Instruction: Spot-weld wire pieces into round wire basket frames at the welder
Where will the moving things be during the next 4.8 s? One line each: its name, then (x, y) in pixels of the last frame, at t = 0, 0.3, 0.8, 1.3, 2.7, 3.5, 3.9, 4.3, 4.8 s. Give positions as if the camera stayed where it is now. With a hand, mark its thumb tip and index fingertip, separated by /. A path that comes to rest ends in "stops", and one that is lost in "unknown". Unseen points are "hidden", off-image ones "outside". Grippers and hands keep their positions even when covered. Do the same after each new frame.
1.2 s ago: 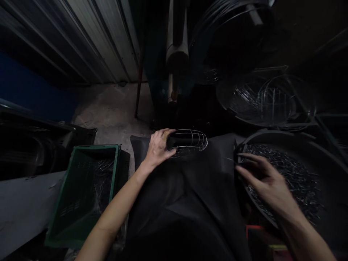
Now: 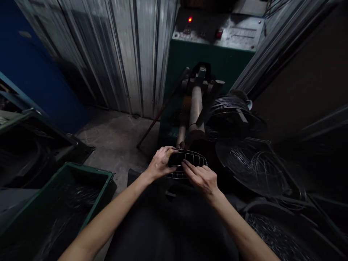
round wire basket frame: (186, 164) (185, 159) (186, 160) (183, 177) (185, 172) (183, 160) (184, 159) (185, 166) (175, 185)
left hand: (175, 167)/(178, 153) (174, 162)/(178, 149) (169, 162)/(170, 143) (170, 179)/(168, 156) (174, 174)/(180, 161) (175, 163)/(179, 151) (174, 162)/(179, 150) (170, 170)/(178, 161) (148, 201)/(159, 205)
right hand: (189, 168)/(182, 164) (188, 165)/(179, 160) (251, 225)/(250, 222) outside (187, 177)/(181, 172) (187, 165)/(182, 161) (186, 163)/(180, 160) (228, 194)/(228, 181) (205, 160)/(204, 160)

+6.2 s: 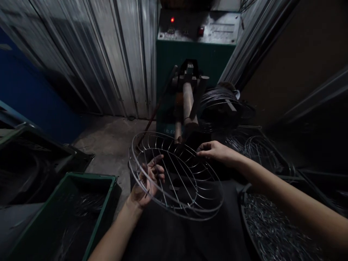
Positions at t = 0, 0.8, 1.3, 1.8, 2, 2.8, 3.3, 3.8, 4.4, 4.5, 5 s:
round wire basket frame: (175, 175) (181, 161) (173, 165) (173, 163) (172, 167) (167, 157) (169, 159) (165, 157) stops
left hand: (146, 164)/(160, 157) (159, 147)/(172, 148) (153, 155)/(166, 152) (155, 153)/(167, 153) (156, 156)/(166, 156) (152, 151)/(161, 150) (154, 153)/(161, 154) (154, 153)/(160, 155) (156, 153)/(156, 160) (155, 152)/(156, 159) (145, 161)/(153, 154)
right hand: (196, 154)/(198, 155) (202, 146)/(206, 147) (199, 141)/(202, 143) (198, 141)/(202, 141) (196, 139)/(199, 140) (186, 131)/(190, 132) (195, 135)/(197, 138) (190, 131)/(194, 133) (195, 143)/(198, 146) (194, 142)/(197, 145) (205, 145)/(208, 149)

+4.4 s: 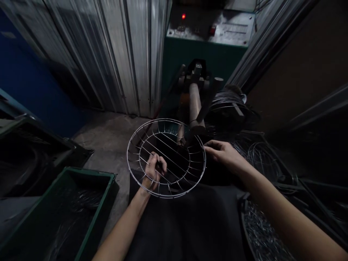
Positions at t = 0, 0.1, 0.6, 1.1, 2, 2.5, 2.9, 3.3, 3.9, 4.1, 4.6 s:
left hand: (158, 153)/(157, 161) (157, 153)/(157, 160) (147, 161)/(155, 155) (164, 148)/(164, 142) (166, 151)/(162, 147) (165, 151)/(159, 147) (164, 151)/(158, 147) (164, 149)/(157, 146) (164, 149)/(157, 146) (167, 154)/(158, 147) (161, 140)/(175, 145)
right hand: (200, 146)/(202, 149) (199, 145)/(201, 148) (210, 149)/(212, 153) (200, 146)/(204, 150) (199, 138)/(201, 139) (202, 143)/(204, 145) (203, 143)/(206, 147) (201, 140)/(202, 143) (199, 139)/(202, 141) (202, 138)/(205, 141) (205, 151)/(208, 155)

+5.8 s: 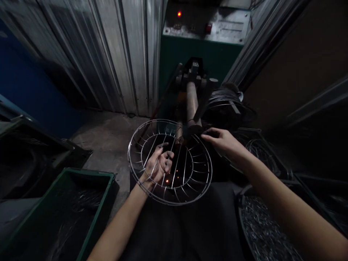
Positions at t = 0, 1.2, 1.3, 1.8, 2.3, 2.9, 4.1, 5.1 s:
round wire basket frame: (170, 162) (165, 153) (165, 152) (160, 155) (164, 155) (167, 158) (166, 155) (164, 148)
left hand: (163, 147)/(168, 142) (157, 143)/(159, 138) (157, 142)/(158, 136) (158, 141)/(163, 138) (160, 140)/(166, 141) (162, 141)/(165, 144) (159, 141)/(161, 147) (158, 139)/(160, 143)
right hand: (199, 135)/(201, 136) (195, 136)/(197, 138) (195, 135)/(197, 137) (202, 139)/(201, 142) (196, 141)/(197, 141) (204, 144)/(204, 145) (195, 136)/(197, 137) (193, 133)/(195, 134)

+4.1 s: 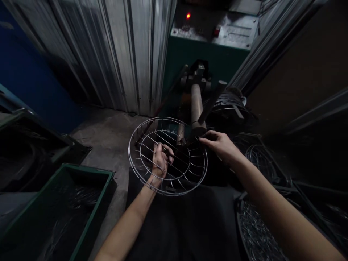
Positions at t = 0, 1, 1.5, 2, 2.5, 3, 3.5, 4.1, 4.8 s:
round wire basket frame: (168, 156) (166, 149) (165, 143) (166, 143) (165, 143) (167, 143) (166, 141) (167, 143) (167, 139)
left hand: (161, 142)/(163, 148) (161, 139)/(162, 144) (162, 137)/(162, 140) (158, 137)/(163, 140) (164, 140)/(160, 141) (162, 139)/(160, 142) (162, 137)/(160, 140) stops
right hand: (198, 139)/(200, 140) (196, 136)/(198, 136) (196, 131)/(199, 130) (197, 138)/(199, 139) (198, 138)/(201, 141) (197, 136)/(200, 135) (195, 134)/(199, 134) (196, 133)/(199, 131) (196, 131)/(199, 130)

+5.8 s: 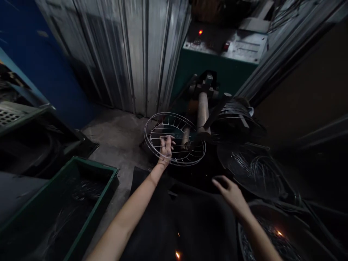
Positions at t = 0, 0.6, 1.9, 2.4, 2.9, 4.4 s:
round wire basket frame: (175, 139) (194, 134) hidden hidden hidden hidden
left hand: (169, 136)/(170, 138) (194, 137)/(186, 133) unknown
right hand: (213, 179)/(214, 179) (207, 194)/(205, 190) unknown

